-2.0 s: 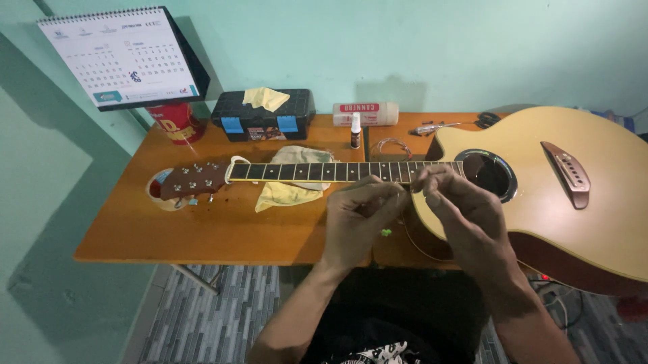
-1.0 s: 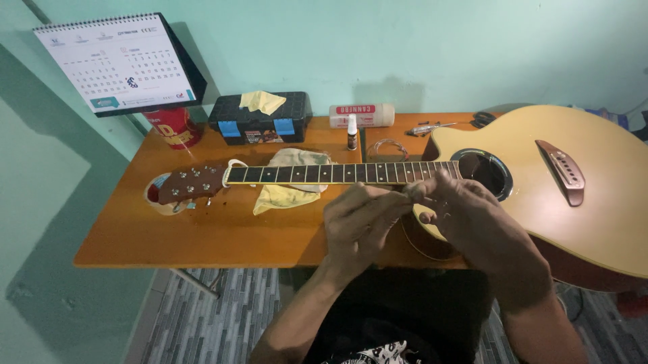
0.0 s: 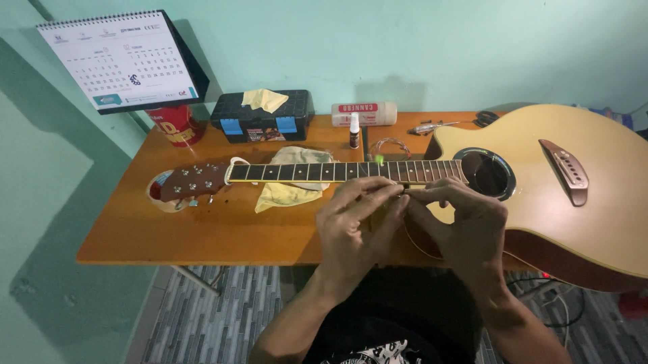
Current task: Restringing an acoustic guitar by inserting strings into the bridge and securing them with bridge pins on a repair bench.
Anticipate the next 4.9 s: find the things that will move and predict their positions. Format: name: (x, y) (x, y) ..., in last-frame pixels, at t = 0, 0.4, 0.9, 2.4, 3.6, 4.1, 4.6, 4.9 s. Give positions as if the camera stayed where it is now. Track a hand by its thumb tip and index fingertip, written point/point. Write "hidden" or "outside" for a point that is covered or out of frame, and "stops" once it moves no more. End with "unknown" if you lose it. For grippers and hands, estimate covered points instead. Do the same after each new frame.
coiled guitar string with green tag: (405, 188) (407, 194) (401, 195) (416, 209) (420, 211) (420, 215) (419, 224) (420, 225)
left hand: (402, 200)/(402, 192) (396, 193)/(401, 192) (399, 197)/(400, 196) (411, 211)/(410, 201) (414, 216)/(405, 197) (414, 212)/(413, 199) (413, 215)/(416, 202) (413, 216)/(416, 204)
right hand: (401, 204)/(406, 195) (403, 202)/(403, 201) (409, 198)/(406, 196) (419, 213)/(421, 211) (429, 231)/(437, 212) (424, 229)/(427, 214) (421, 226)/(428, 218) (424, 221)/(428, 220)

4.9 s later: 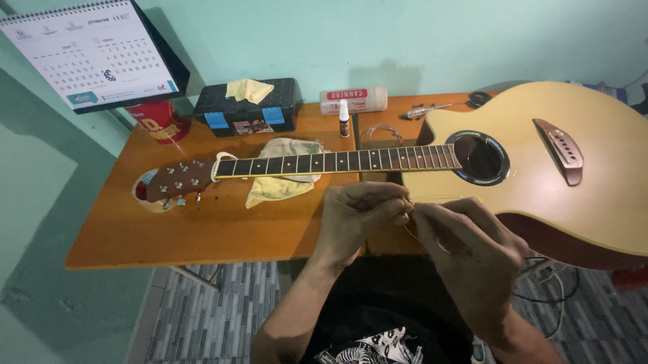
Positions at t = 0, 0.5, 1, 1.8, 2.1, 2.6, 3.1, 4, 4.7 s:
left hand: (402, 205)/(405, 192) (405, 209)/(406, 195) (393, 208)/(396, 187) (401, 222)/(414, 203) (409, 206)/(402, 162) (402, 183)/(399, 159) (403, 184)/(403, 167) (404, 185)/(401, 169) (395, 188)/(393, 174)
right hand: (414, 210)/(418, 209) (413, 216)/(417, 206) (439, 204)/(435, 204) (427, 210)/(420, 208) (428, 197)/(421, 192) (417, 181)/(415, 171) (424, 179)/(415, 170) (428, 186)/(417, 184) (423, 201)/(416, 206)

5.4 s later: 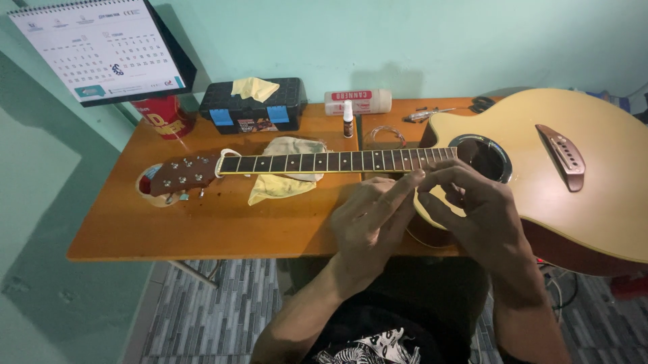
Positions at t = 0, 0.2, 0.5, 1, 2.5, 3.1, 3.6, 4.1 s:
coiled guitar string with green tag: (419, 206) (418, 207) (419, 209) (421, 223) (420, 222) (416, 220) (408, 216) (420, 217)
left hand: (419, 194)/(413, 176) (414, 197)/(408, 166) (407, 202)/(409, 171) (418, 219)/(419, 184) (412, 218)/(412, 208) (407, 212)/(409, 207) (409, 202)/(404, 200) (422, 213)/(418, 205)
right hand: (420, 199)/(420, 193) (426, 192)/(423, 190) (427, 192)/(422, 187) (429, 199)/(424, 202) (438, 210)/(431, 207) (429, 209)/(424, 207) (415, 215)/(417, 212) (440, 201)/(425, 197)

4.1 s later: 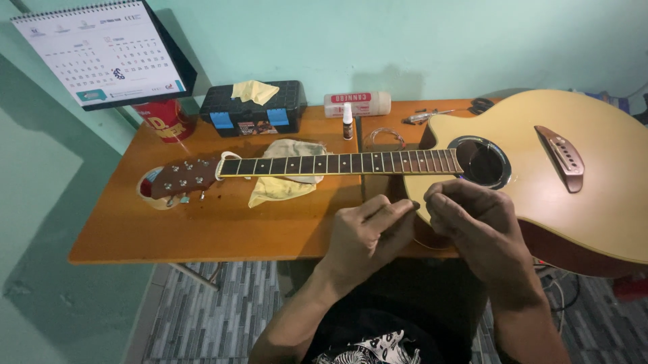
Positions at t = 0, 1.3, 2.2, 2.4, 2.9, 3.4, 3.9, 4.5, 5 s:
coiled guitar string with green tag: (420, 218) (409, 224) (410, 223) (404, 220) (402, 219) (417, 223) (406, 223) (404, 232) (401, 247)
left hand: (422, 214)/(419, 206) (379, 190)/(394, 210) (393, 207)/(401, 212) (385, 200)/(396, 201) (366, 214)/(382, 173) (404, 218)/(414, 197) (397, 204)/(404, 195) (401, 215)/(407, 210) (394, 215)/(412, 205)
right hand: (440, 202)/(426, 199) (435, 201)/(426, 202) (431, 197)/(430, 198) (416, 217)/(419, 216) (418, 208)/(423, 208) (443, 186)/(440, 191) (404, 214)/(404, 217) (418, 222)/(416, 232) (424, 210)/(420, 222)

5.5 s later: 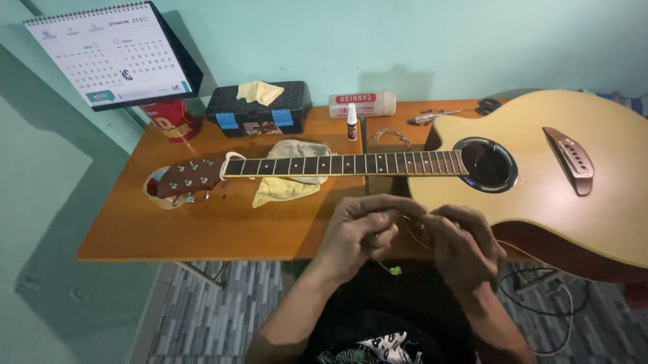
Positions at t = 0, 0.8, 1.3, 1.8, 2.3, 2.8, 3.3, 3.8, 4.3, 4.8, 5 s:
coiled guitar string with green tag: (407, 241) (405, 228) (410, 227) (420, 227) (424, 228) (429, 231) (426, 240) (421, 234) (415, 238) (417, 234) (415, 232)
left hand: (395, 212)/(415, 202) (389, 195)/(394, 214) (399, 203)/(404, 221) (403, 220)/(406, 221) (397, 216)/(400, 221) (403, 215)/(404, 231) (408, 223)/(413, 235) (404, 214)/(417, 227) (405, 216)/(411, 228) stops
right hand: (434, 219)/(426, 224) (419, 232)/(414, 234) (414, 226)/(409, 232) (445, 218)/(432, 230) (448, 231)/(451, 230) (458, 227)/(453, 233) (476, 227)/(460, 243) (440, 215)/(430, 185) (420, 235)/(432, 209) (436, 212)/(417, 198) (417, 221)/(414, 222)

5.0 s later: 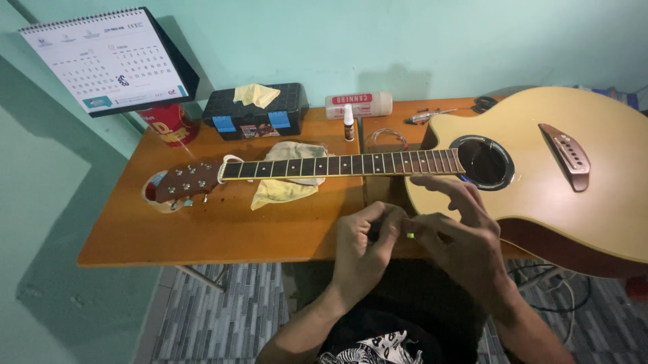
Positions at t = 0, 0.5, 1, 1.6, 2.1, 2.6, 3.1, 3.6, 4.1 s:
coiled guitar string with green tag: (411, 231) (417, 232) (424, 231) (416, 231) (411, 233) (419, 234) (418, 238) (417, 241) (413, 242)
left hand: (399, 217)/(408, 226) (403, 212)/(407, 230) (412, 216)/(419, 224) (407, 219)/(410, 224) (409, 224)/(411, 229) (411, 225)/(412, 236) (414, 231)/(416, 236) (408, 229)/(413, 239) (399, 222)/(408, 225)
right hand: (414, 219)/(411, 220) (433, 222)/(427, 216) (461, 190)/(442, 199) (424, 217)/(421, 219) (417, 220)/(415, 221) (422, 215)/(427, 222) (420, 216)/(425, 226) (443, 229)/(432, 224) (429, 236)/(432, 207)

